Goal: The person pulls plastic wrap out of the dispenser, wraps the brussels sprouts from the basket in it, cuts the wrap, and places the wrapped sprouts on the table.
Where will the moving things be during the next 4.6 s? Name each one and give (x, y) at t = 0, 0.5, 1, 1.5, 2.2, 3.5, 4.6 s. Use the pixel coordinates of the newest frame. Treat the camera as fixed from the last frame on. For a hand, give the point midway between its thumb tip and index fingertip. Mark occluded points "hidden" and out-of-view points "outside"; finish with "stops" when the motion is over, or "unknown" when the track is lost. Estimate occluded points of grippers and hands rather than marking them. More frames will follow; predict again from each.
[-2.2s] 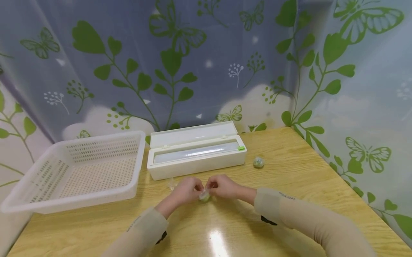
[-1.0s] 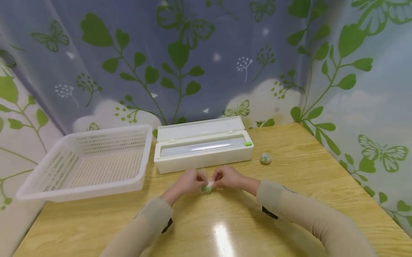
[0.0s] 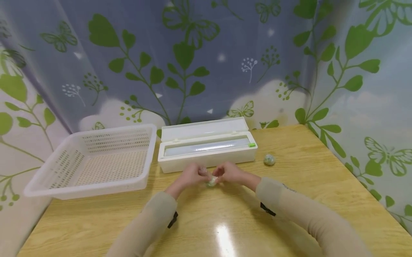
brussels sprout in plastic wrap: (212, 181) (211, 183) (210, 182) (210, 183) (210, 184) (209, 173) (212, 179)

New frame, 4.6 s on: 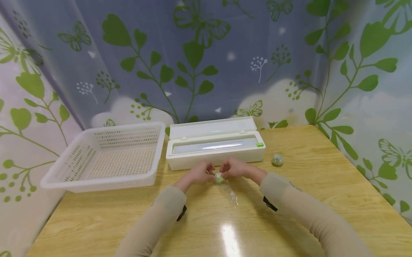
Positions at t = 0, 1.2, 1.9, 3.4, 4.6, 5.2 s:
brussels sprout in plastic wrap: (219, 178) (222, 179) (222, 184) (221, 179) (223, 189) (217, 178)
left hand: (215, 173) (219, 175) (222, 183) (223, 182) (220, 191) (216, 178)
right hand: (220, 172) (223, 176) (223, 183) (221, 177) (223, 187) (215, 175)

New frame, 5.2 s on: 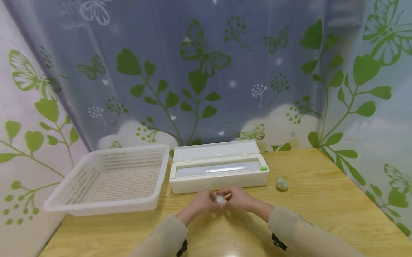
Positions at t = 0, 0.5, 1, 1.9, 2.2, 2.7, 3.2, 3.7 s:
brussels sprout in plastic wrap: (220, 201) (220, 190) (217, 188) (216, 189) (215, 185) (216, 182) (216, 187) (215, 191)
left hand: (219, 200) (218, 186) (216, 182) (218, 185) (217, 182) (215, 179) (216, 184) (214, 187)
right hand: (218, 197) (219, 184) (218, 183) (220, 182) (217, 180) (216, 178) (218, 184) (210, 189)

